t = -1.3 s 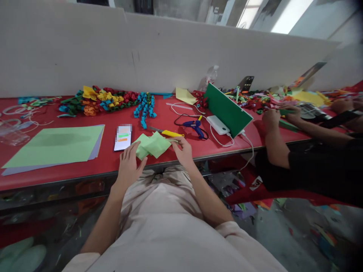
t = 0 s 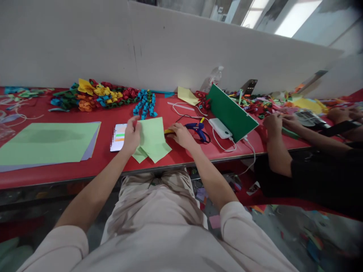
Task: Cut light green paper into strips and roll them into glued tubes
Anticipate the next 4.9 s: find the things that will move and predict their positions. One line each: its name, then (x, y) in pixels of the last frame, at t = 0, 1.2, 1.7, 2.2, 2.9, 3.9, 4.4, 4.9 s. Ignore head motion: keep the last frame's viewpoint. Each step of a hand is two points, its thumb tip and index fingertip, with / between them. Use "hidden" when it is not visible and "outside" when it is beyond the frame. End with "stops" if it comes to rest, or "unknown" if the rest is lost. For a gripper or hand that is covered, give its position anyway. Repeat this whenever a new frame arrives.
light green paper piece: hidden (154, 124) (158, 128) (157, 130) (157, 131) (157, 131) (159, 125) (159, 121)
yellow-handled knife: (168, 131) (175, 118) stops
right hand: (170, 130)/(167, 127) (164, 118)/(162, 123) (166, 122)/(159, 121) (161, 122)/(159, 121) (161, 122)/(161, 126) (161, 123)/(160, 124) (164, 118)/(162, 121) (162, 122)/(160, 117)

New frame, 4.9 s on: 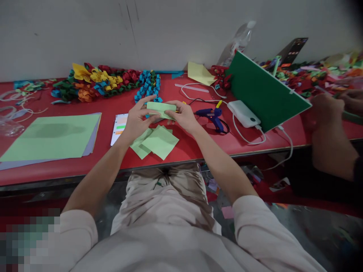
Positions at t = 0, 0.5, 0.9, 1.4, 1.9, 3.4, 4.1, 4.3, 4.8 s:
light green paper piece: (161, 110) (160, 109) (160, 111) (157, 114) (161, 117) (160, 114) (159, 117) stops
left hand: (161, 116)/(160, 114) (157, 109)/(151, 99) (155, 110)/(152, 105) (157, 113)/(155, 107) (162, 112)/(160, 112) (159, 114)/(158, 111) stops
right hand: (164, 111)/(163, 105) (162, 113)/(163, 101) (165, 112)/(163, 107) (166, 113)/(160, 112) (162, 113)/(163, 115) (164, 115)/(161, 111) stops

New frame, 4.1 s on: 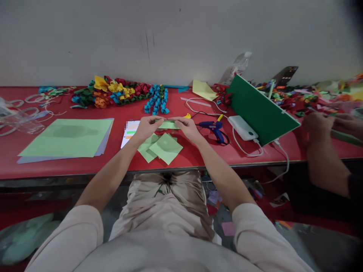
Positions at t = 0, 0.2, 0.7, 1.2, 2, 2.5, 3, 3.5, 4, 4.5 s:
light green paper piece: (167, 125) (167, 125) (168, 125) (167, 126) (169, 125) (166, 122) (166, 122) (166, 122) (167, 122) (169, 145)
left hand: (165, 120)/(166, 120) (165, 120)/(166, 118) (167, 120)/(166, 120) (167, 121)/(166, 122) (165, 128)/(168, 123) (165, 122)/(165, 115) (166, 121)/(166, 120) (166, 120)/(165, 119) (166, 121)/(165, 120) (166, 144)/(168, 145)
right hand: (174, 120)/(168, 121) (173, 120)/(168, 120) (173, 120)/(170, 121) (169, 123)/(169, 124) (171, 122)/(167, 125) (168, 124)/(165, 120) (169, 123)/(166, 121) (169, 123)/(166, 119) (171, 122)/(167, 118) (177, 146)/(170, 147)

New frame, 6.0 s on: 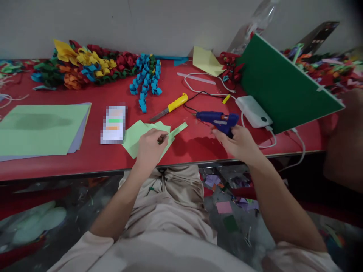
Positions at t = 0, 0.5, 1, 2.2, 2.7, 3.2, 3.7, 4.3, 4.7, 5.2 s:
blue hot glue gun: (220, 121) (194, 136) (195, 135) (215, 121) stops
left hand: (165, 138)/(168, 137) (165, 137)/(167, 137) (165, 137)/(168, 138) (170, 145)/(170, 142) (166, 150)/(170, 142) (166, 150)/(169, 141) (173, 151)/(174, 138) (117, 157)/(116, 142) (99, 156)/(98, 139) (100, 156)/(101, 140)
right hand: (211, 130)/(210, 130) (194, 143)/(196, 145) (193, 143)/(197, 147) (211, 130)/(216, 121) (174, 148)/(168, 135) (188, 135)/(184, 125) stops

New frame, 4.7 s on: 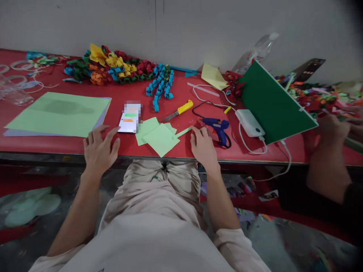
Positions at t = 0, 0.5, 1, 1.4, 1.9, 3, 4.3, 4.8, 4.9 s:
light green paper piece: (183, 132) (183, 131) (182, 133) (179, 133) (191, 100) (195, 103) stops
light green paper piece: (161, 141) (161, 141) (161, 141) (167, 142) (167, 141) (168, 133) (175, 127) stops
left hand: (118, 140)/(119, 127) (119, 140)/(122, 128) (119, 140)/(118, 124) (164, 142)/(168, 135) (171, 155)/(175, 138) (165, 122)/(166, 123) (174, 126)/(172, 118) (172, 124)/(168, 115) (172, 124)/(168, 115)
right hand: (193, 135)/(191, 127) (193, 135)/(191, 126) (193, 136)/(189, 128) (191, 138)/(188, 137) (193, 111)/(194, 109) (181, 126)/(175, 124) (184, 120)/(181, 121) (186, 122)/(178, 122) (183, 123)/(179, 122)

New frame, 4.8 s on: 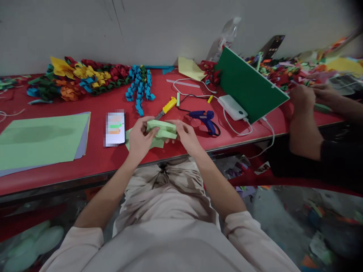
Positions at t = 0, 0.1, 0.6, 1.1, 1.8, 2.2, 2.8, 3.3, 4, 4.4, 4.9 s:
light green paper piece: (162, 129) (162, 129) (161, 133) (162, 138) (164, 134) (163, 126) (163, 131) (160, 132) (164, 135) stops
left hand: (159, 127)/(153, 119) (159, 127)/(153, 118) (157, 124)/(153, 126) (161, 128)/(158, 127) (160, 142)/(161, 139) (163, 127)/(154, 113) (162, 130)/(161, 126) (163, 131)/(161, 125) (166, 134)/(162, 133) (166, 132)/(163, 133) (163, 131)/(164, 130)
right hand: (172, 123)/(165, 123) (170, 124)/(166, 123) (166, 131)/(163, 127) (165, 130)/(163, 130) (171, 127)/(167, 126) (170, 130)/(170, 119) (172, 129)/(168, 125) (172, 129)/(166, 125) (166, 133)/(166, 133) (166, 133)/(165, 134) (170, 135)/(164, 129)

